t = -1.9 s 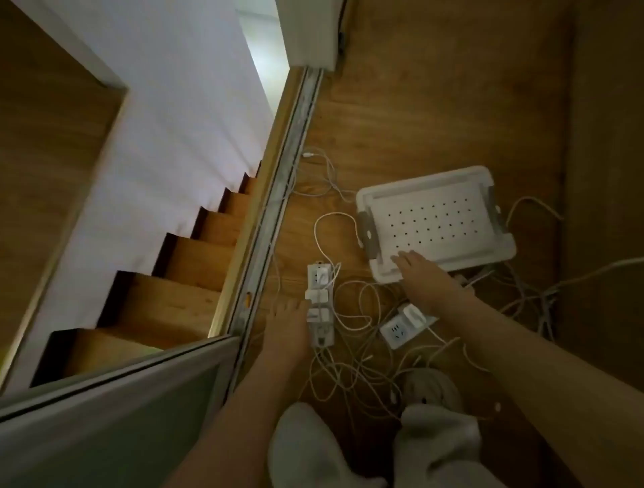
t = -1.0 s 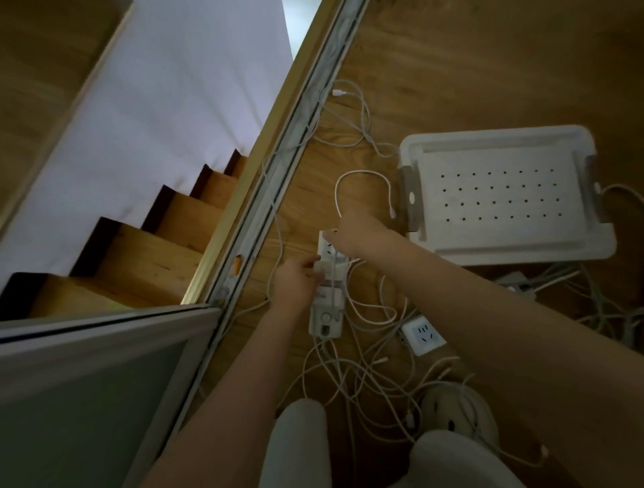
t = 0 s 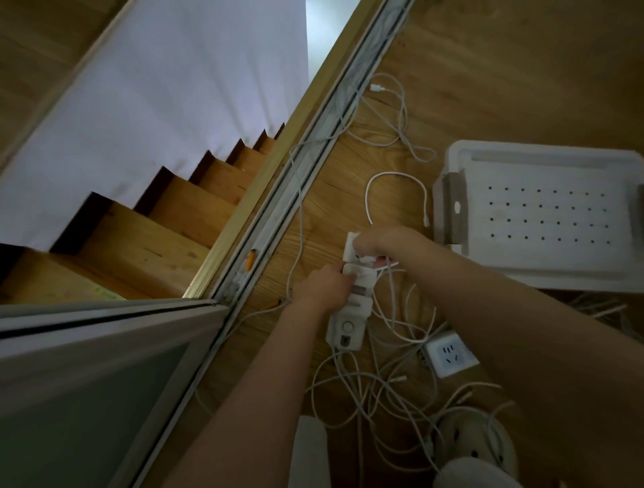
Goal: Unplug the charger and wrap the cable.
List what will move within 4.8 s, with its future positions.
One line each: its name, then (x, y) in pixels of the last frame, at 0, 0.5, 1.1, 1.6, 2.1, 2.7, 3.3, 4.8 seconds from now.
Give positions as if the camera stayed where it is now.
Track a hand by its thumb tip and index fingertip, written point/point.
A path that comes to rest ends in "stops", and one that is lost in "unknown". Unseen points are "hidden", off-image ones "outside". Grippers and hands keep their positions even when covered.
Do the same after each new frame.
white charger with cable: (366, 256) (392, 212) (584, 144) hidden hidden hidden hidden hidden
left hand: (351, 271)/(349, 275) (350, 270)/(346, 273) (596, 127)/(592, 183) unknown
right hand: (364, 247)/(370, 259) (373, 219)/(390, 237) (591, 136)/(537, 190) unknown

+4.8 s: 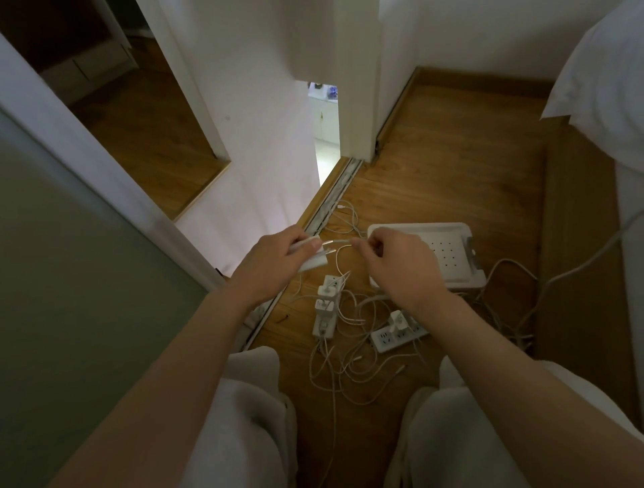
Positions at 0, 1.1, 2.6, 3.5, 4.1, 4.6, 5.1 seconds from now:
white charger with cable: (312, 256) (288, 218) (292, 228) (296, 242) (308, 261) (297, 224) (320, 242)
left hand: (319, 238)/(316, 247) (275, 193)/(307, 203) (297, 221)/(285, 221) (295, 210)/(312, 232) (325, 262)/(316, 248) (303, 219)/(293, 215) (322, 229)/(321, 229)
right hand: (353, 233)/(368, 257) (318, 295)/(322, 310) (318, 264)/(319, 279) (364, 262)/(359, 274) (348, 251)/(344, 262) (321, 247)/(317, 267) (399, 207)/(377, 218)

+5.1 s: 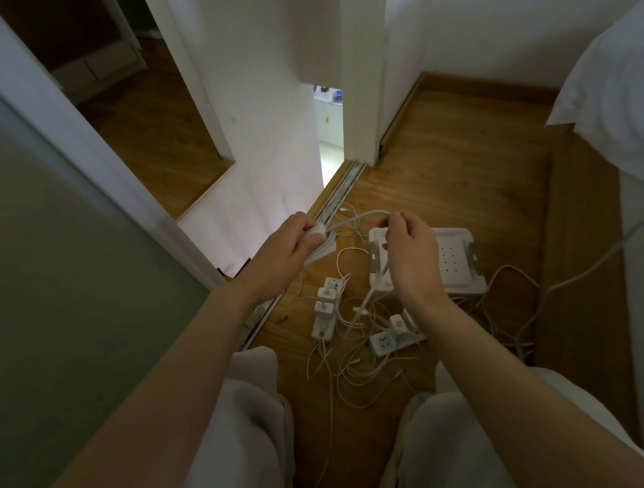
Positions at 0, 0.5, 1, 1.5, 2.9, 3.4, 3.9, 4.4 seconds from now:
white charger with cable: (319, 244) (317, 238) (313, 231) (301, 226) (302, 262) (292, 240) (306, 235) (310, 266)
left hand: (321, 231)/(320, 231) (317, 218)/(318, 226) (303, 212)/(303, 218) (292, 206)/(317, 213) (305, 232)/(311, 248) (287, 205)/(305, 227) (304, 202)/(318, 219) (321, 246)/(314, 241)
right hand: (397, 211)/(376, 221) (384, 206)/(368, 221) (300, 270)/(291, 283) (318, 290)/(313, 299) (330, 308)/(315, 308) (335, 288)/(330, 255) (326, 272)/(327, 293) (369, 236)/(376, 264)

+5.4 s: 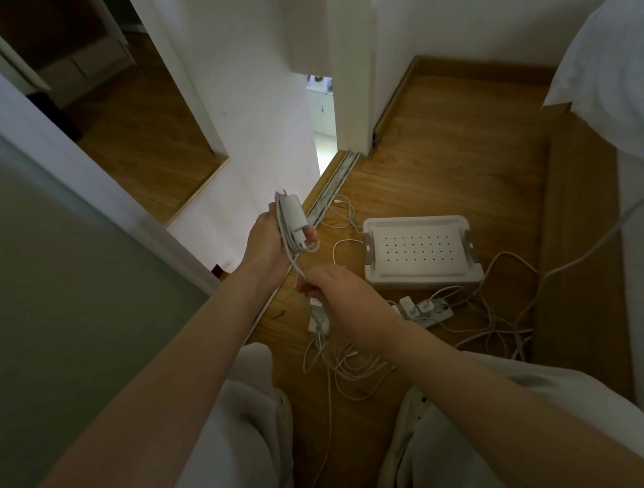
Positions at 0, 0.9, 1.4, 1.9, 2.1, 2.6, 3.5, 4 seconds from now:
white charger with cable: (293, 216) (299, 265) (290, 239) (301, 220) (299, 219) (291, 266) (307, 240) (291, 225)
left hand: (280, 205)/(296, 213) (309, 240)/(312, 253) (295, 229)/(286, 224) (287, 206)/(304, 213) (290, 206)/(312, 207) (306, 225)/(310, 255) (309, 235)/(306, 225) (277, 203)/(290, 215)
right hand: (306, 292)/(292, 285) (337, 246)/(358, 258) (320, 245)/(324, 261) (293, 304)/(293, 306) (313, 289)/(315, 296) (318, 265)/(345, 279) (363, 208)/(351, 217) (299, 274)/(284, 267)

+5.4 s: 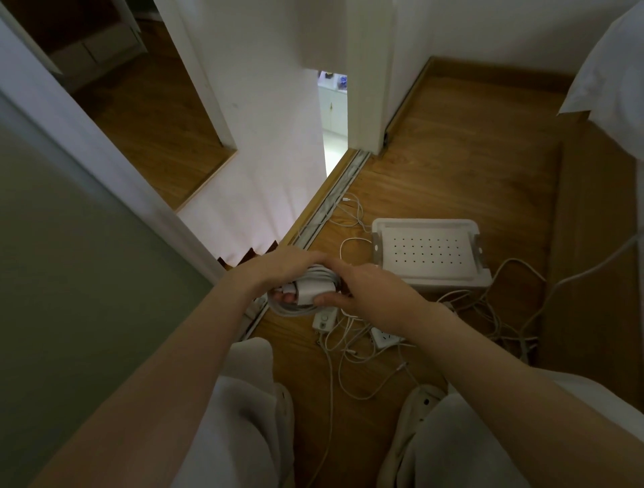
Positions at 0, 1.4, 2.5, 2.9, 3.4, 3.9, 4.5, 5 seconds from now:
white charger with cable: (313, 291) (348, 222) (331, 261) (326, 228) (320, 226) (332, 233) (336, 228) (334, 238)
left hand: (333, 260)/(327, 276) (354, 219)/(339, 200) (350, 265)/(345, 247) (312, 201)/(323, 206) (315, 192)/(316, 194) (332, 202)/(332, 205) (332, 200)/(340, 202) (334, 205)/(340, 221)
right hand: (310, 294)/(309, 255) (344, 243)/(340, 249) (347, 251)/(345, 263) (343, 225)/(339, 254) (349, 258)/(349, 249) (357, 242)/(344, 238) (361, 252)/(342, 239) (367, 219)/(346, 216)

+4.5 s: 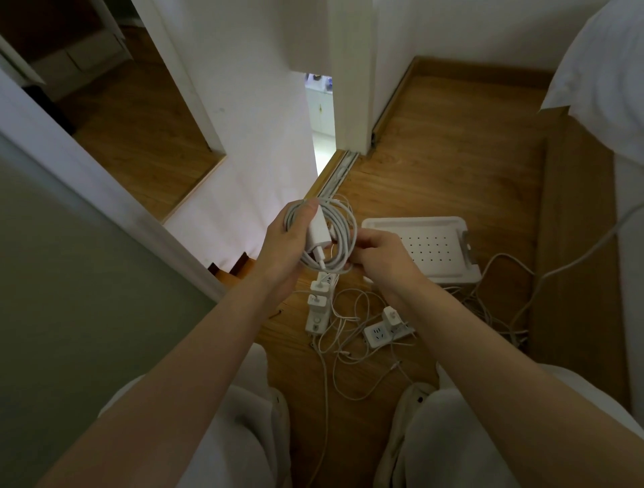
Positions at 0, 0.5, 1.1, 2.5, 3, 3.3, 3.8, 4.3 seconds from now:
white charger with cable: (319, 230) (318, 241) (310, 247) (348, 223) (328, 232) (326, 238) (319, 236) (319, 234)
left hand: (314, 203)/(323, 205) (316, 208)/(324, 223) (303, 209)/(325, 230) (378, 214)/(371, 199) (332, 191)/(341, 202) (333, 198)/(341, 213) (320, 198)/(321, 215) (325, 193)/(340, 215)
right hand: (345, 254)/(325, 242) (348, 221)/(328, 218) (317, 253)/(317, 242) (356, 235)/(353, 237) (346, 246)/(333, 243) (344, 251)/(329, 244) (338, 230)/(324, 253) (336, 242)/(322, 245)

